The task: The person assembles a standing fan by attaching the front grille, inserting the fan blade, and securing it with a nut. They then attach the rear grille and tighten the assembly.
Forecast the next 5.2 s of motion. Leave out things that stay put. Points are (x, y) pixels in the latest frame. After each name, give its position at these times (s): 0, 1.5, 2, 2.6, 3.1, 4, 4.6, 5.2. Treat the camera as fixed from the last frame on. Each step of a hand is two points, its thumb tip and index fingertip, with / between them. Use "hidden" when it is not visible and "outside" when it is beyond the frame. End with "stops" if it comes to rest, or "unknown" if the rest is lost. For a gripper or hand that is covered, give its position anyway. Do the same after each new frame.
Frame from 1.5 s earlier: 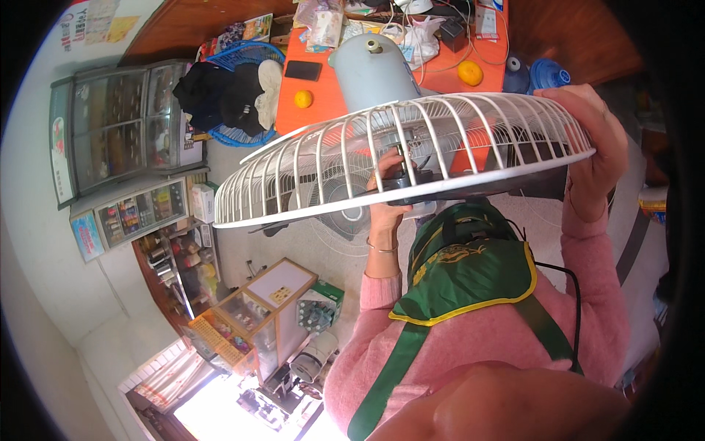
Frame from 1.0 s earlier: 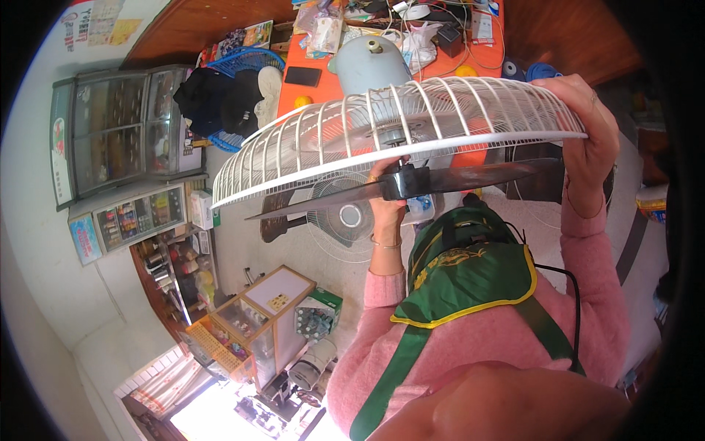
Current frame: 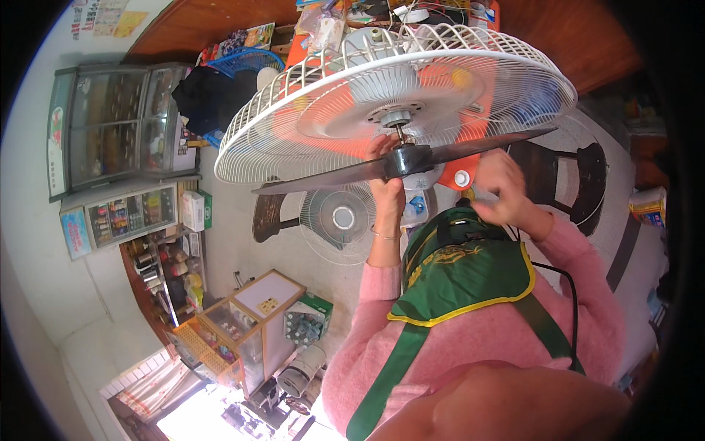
standing fan with white rear grille: (390, 105) (389, 107) (394, 112) (401, 119) (400, 125) (422, 94) (431, 93) (439, 96)
dark translucent fan blade: (408, 160) (404, 157) (414, 155) (421, 154) (417, 158) (446, 146) stops
white plastic blade nut: (462, 178) (462, 178) (462, 178) (462, 178) (462, 178) (462, 178) (476, 164) (469, 195)
left hand: (403, 181)/(384, 134) (313, 136)/(282, 93) (334, 175)/(292, 113) (351, 201)/(305, 119) (342, 191)/(296, 120) (318, 81)/(297, 43) (331, 106)/(297, 63) (375, 164)/(361, 155)
right hand: (470, 204)/(478, 180) (401, 181)/(402, 141) (405, 185)/(409, 148) (421, 180)/(422, 147) (411, 175)/(416, 148) (485, 172)/(488, 161) (462, 160)/(470, 148) (441, 156)/(467, 145)

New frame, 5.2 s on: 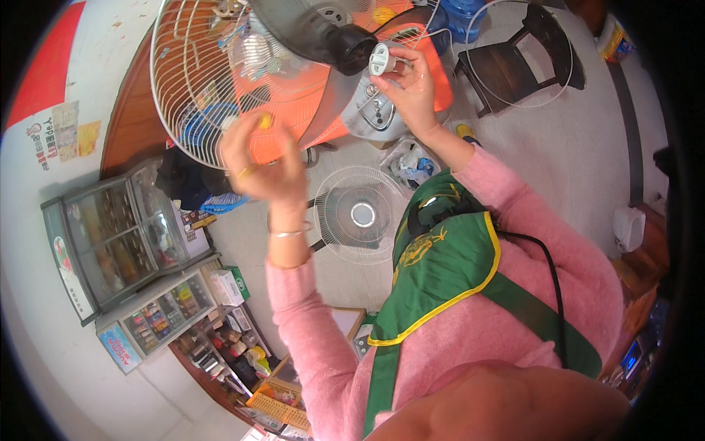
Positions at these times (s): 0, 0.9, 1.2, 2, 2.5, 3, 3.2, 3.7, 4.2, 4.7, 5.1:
dark translucent fan blade: (350, 49) (368, 41) (372, 40) (371, 37) (373, 39) (369, 38) (367, 42) (362, 39) (355, 38) stops
white plastic blade nut: (380, 60) (390, 54) (394, 53) (397, 48) (394, 50) (390, 47) (388, 51) (383, 51) (375, 51) stops
left hand: (277, 115)/(251, 112) (373, 63)/(351, 36) (378, 62)/(355, 33) (376, 61)/(356, 30) (375, 60)/(358, 33) (374, 64)/(353, 34) (371, 63)/(356, 37) (369, 66)/(347, 35) (358, 70)/(336, 36) (354, 70)/(331, 36) (351, 71)/(327, 38)
right hand: (372, 81)/(389, 53) (392, 68)/(398, 48) (392, 60)/(408, 46) (391, 57)/(414, 44) (384, 60)/(405, 45) (385, 49)/(409, 41) (383, 60)/(402, 46) (380, 60)/(400, 47) (373, 57)/(394, 46) (373, 56)/(393, 42) (366, 63)/(384, 49)

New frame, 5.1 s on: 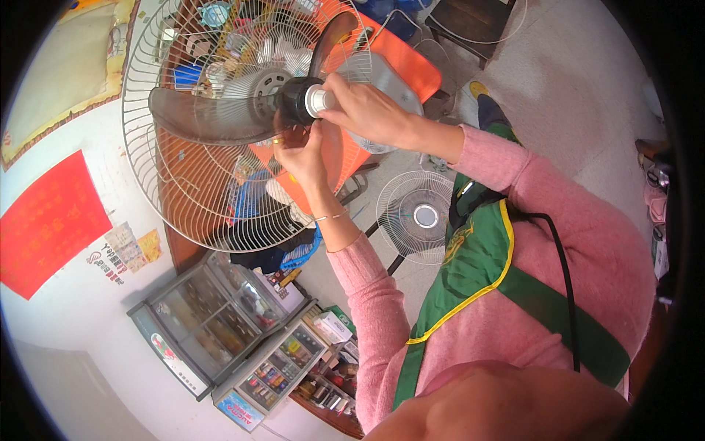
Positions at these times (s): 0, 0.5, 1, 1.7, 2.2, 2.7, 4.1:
standing fan with white rear grille: (267, 94) (267, 94) (267, 94) (267, 94) (272, 102) (275, 110) (270, 121)
dark translucent fan blade: (300, 100) (301, 100) (303, 99) (305, 101) (321, 91) (336, 90) (331, 88)
white plastic blade nut: (319, 100) (320, 99) (319, 98) (323, 101) (345, 91) (358, 83) (352, 82)
left hand: (320, 122)/(284, 105) (323, 120)/(286, 104) (325, 116)/(288, 101) (237, 244)/(214, 280) (253, 235)/(249, 220) (280, 243)/(275, 227) (291, 252)/(278, 245)
right hand: (323, 112)/(331, 88) (322, 111)/(333, 91) (329, 109)/(322, 93) (331, 109)/(323, 90) (355, 101)/(340, 92) (364, 98)/(358, 70) (353, 112)/(334, 56)

